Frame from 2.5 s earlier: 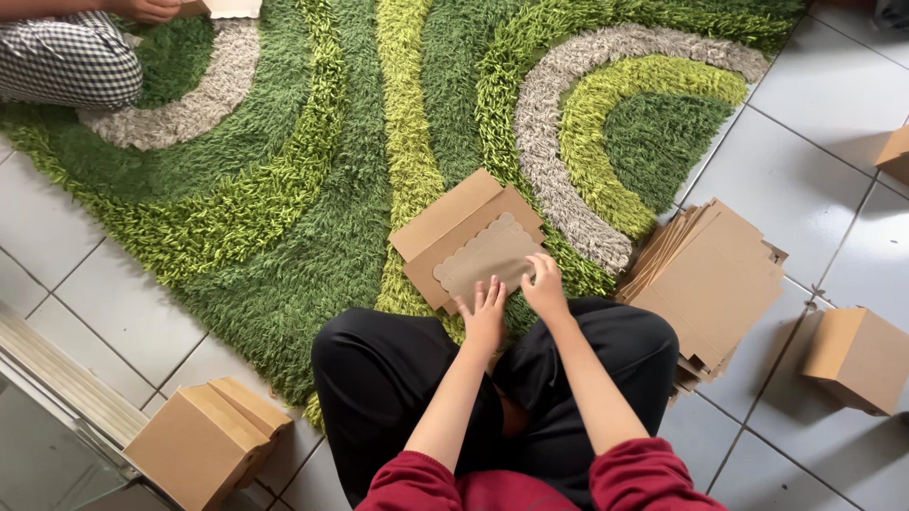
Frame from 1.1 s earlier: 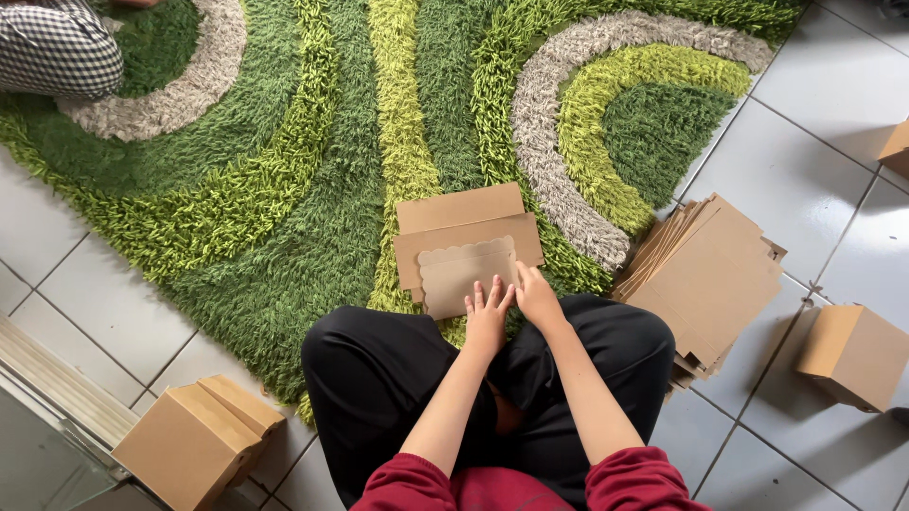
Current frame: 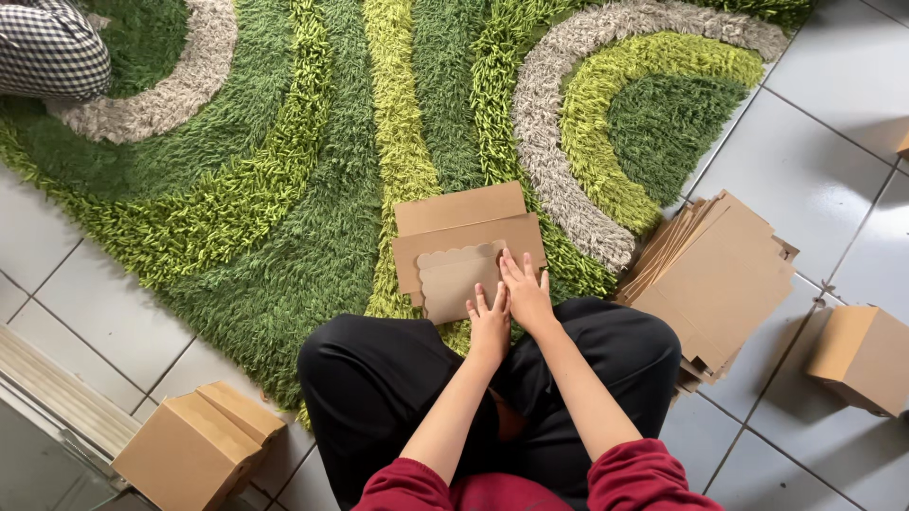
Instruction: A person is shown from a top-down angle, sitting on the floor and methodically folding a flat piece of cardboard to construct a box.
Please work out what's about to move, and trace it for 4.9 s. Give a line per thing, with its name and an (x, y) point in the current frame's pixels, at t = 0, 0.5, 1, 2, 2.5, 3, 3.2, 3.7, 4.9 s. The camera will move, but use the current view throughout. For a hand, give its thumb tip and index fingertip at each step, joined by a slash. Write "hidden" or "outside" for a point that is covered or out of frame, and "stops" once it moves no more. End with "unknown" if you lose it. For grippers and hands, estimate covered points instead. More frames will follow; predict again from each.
left hand: (504, 319)/(510, 294) (504, 328)/(512, 303) (501, 325)/(511, 300) (488, 330)/(508, 293) (489, 329)/(508, 293) (492, 324)/(509, 294) (492, 323)/(508, 293) (493, 320)/(509, 291) (498, 315)/(511, 285)
right hand: (512, 297)/(502, 261) (508, 285)/(500, 256) (506, 277)/(493, 241) (518, 330)/(510, 291) (517, 332)/(511, 295) (520, 329)/(516, 302) (517, 331)/(510, 302) (517, 329)/(509, 302) (514, 309)/(510, 282)

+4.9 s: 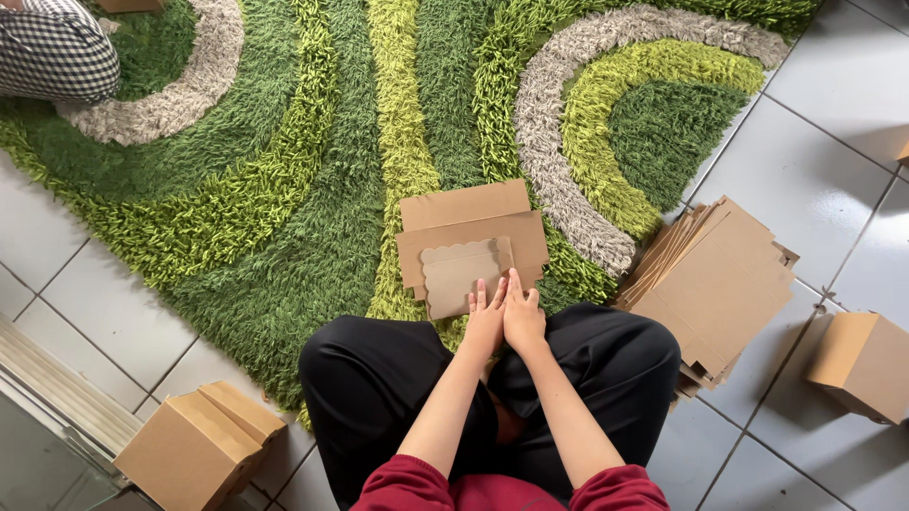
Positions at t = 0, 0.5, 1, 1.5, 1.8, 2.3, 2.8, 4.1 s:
left hand: (499, 318)/(511, 288) (499, 318)/(512, 287) (500, 319)/(513, 288) (501, 324)/(512, 287) (500, 321)/(510, 287) (498, 318)/(510, 287) (491, 317)/(506, 289) (460, 307)/(434, 281)
right hand: (514, 312)/(510, 285) (513, 312)/(508, 286) (515, 309)/(510, 284) (515, 300)/(510, 278) (515, 303)/(510, 283) (517, 318)/(512, 298) (515, 324)/(512, 303) (501, 312)/(474, 292)

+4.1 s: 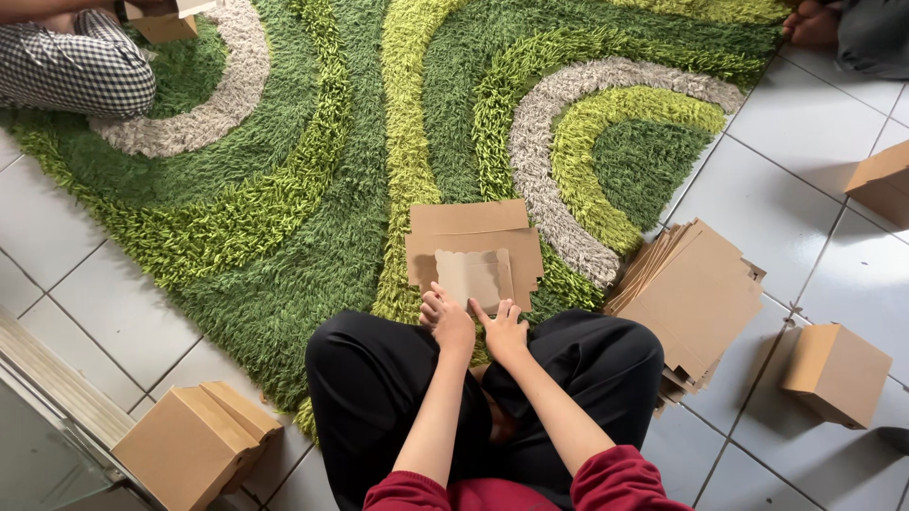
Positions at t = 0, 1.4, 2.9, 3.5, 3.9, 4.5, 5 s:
flat brown cardboard box blank with scalloped flap: (473, 258) (498, 258) stops
left hand: (456, 311)/(433, 286) (466, 315)/(456, 299) (478, 302)/(474, 279) (478, 306)/(476, 280) (467, 296)/(467, 280) (453, 293)/(445, 284) (476, 307)/(471, 287)
right hand: (494, 320)/(469, 299) (508, 330)/(496, 286) (493, 339)/(484, 299) stops

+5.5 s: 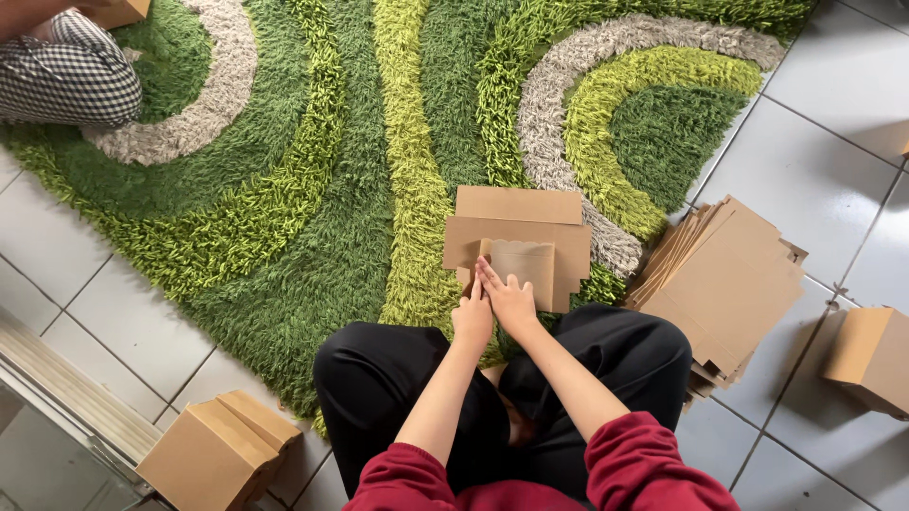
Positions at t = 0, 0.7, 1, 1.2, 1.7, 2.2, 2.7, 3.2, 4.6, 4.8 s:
left hand: (484, 312)/(487, 286) (480, 314)/(482, 281) (480, 323)/(479, 287) (484, 334)/(479, 296) (486, 336)/(480, 302) (481, 332)/(480, 302) (483, 328)/(481, 299) (480, 337)/(478, 304) stops
right hand: (496, 294)/(479, 267) (487, 280)/(477, 256) (484, 285)/(472, 248) (487, 284)/(471, 246) (484, 297)/(476, 255) (482, 301)/(474, 264) (482, 303)/(475, 277) (495, 323)/(481, 294) (482, 305)/(471, 278) (483, 304)/(472, 274)

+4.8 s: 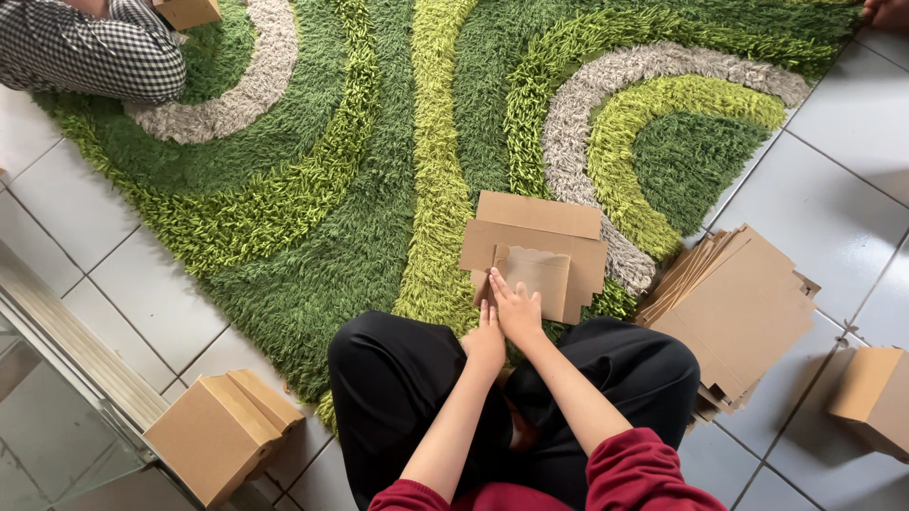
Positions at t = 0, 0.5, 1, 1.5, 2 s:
right hand: (501, 308)/(492, 277) (504, 310)/(493, 269) (498, 312)/(492, 274) (500, 312)/(492, 286) (508, 322)/(491, 296)

